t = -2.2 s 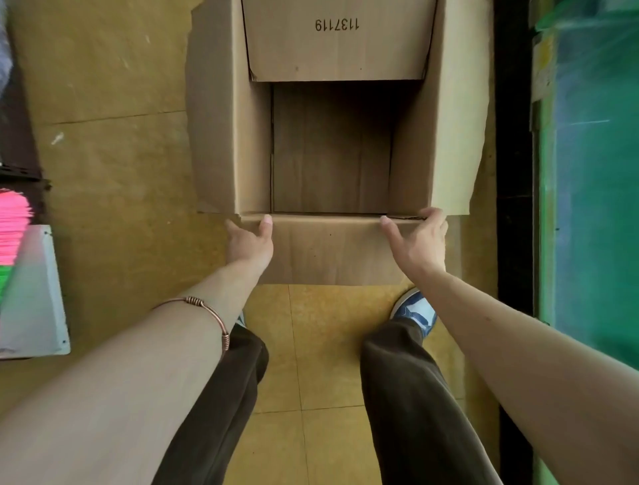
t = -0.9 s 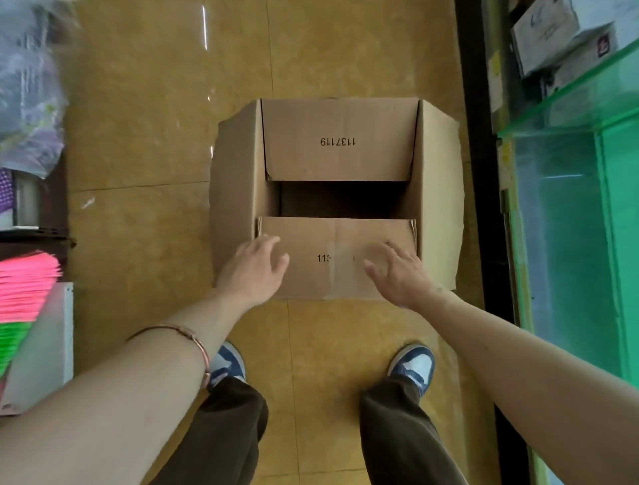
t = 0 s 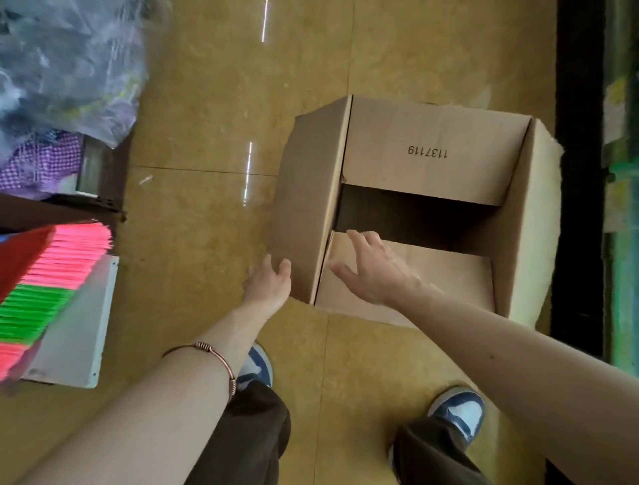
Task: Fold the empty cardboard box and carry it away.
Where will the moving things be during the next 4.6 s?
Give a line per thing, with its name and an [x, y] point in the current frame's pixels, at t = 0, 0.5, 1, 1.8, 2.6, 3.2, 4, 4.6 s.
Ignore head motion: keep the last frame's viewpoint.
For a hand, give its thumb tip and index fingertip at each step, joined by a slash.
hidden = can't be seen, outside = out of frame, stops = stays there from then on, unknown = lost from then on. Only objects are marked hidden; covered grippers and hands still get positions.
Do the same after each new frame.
brown cardboard box: [419, 215] [403, 209] [428, 208] [435, 216] [442, 220] [444, 219] [425, 213] [423, 213]
left hand: [285, 259]/[269, 254] [263, 244]/[251, 255] [326, 247]/[315, 219] [408, 300]/[403, 258] [533, 342]/[550, 280] [509, 336]/[548, 287] [401, 241]/[367, 188] [419, 230]/[372, 168]
right hand: [328, 257]/[347, 224] [298, 246]/[310, 196] [334, 239]/[359, 190] [448, 274]/[459, 238] [548, 301]/[565, 293] [566, 304]/[560, 316] [413, 244]/[465, 203] [420, 240]/[471, 203]

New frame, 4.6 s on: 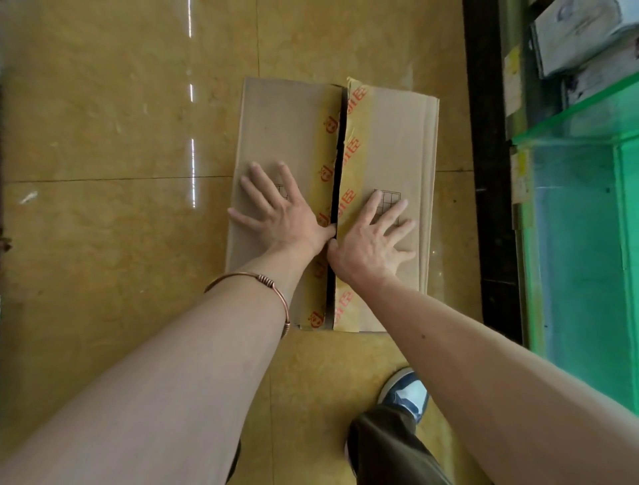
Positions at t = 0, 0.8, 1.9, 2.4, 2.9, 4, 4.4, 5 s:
left hand: [337, 223]/[275, 160] [291, 195]/[259, 171] unknown
right hand: [337, 235]/[383, 190] [386, 231]/[416, 190] unknown

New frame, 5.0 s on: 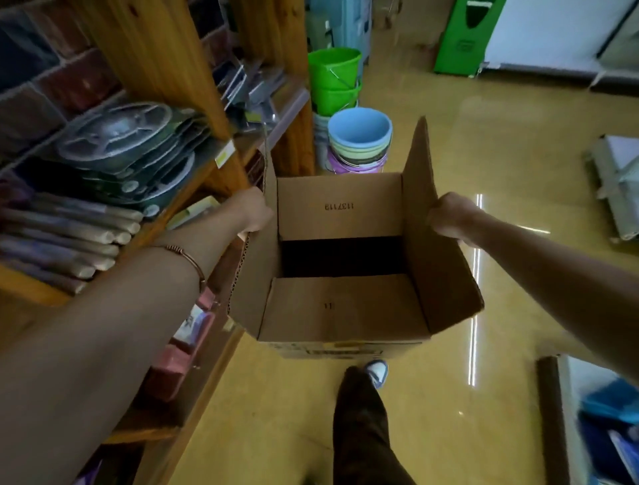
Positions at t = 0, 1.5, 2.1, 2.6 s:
brown cardboard box: [341, 260] [336, 232] [333, 239] [331, 235]
left hand: [269, 209]/[258, 211] [305, 219]/[300, 221] [305, 237]/[303, 233] [318, 242]/[317, 232]
right hand: [429, 213]/[433, 217] [371, 240]/[367, 244] [366, 246]/[365, 250] [339, 245]/[344, 241]

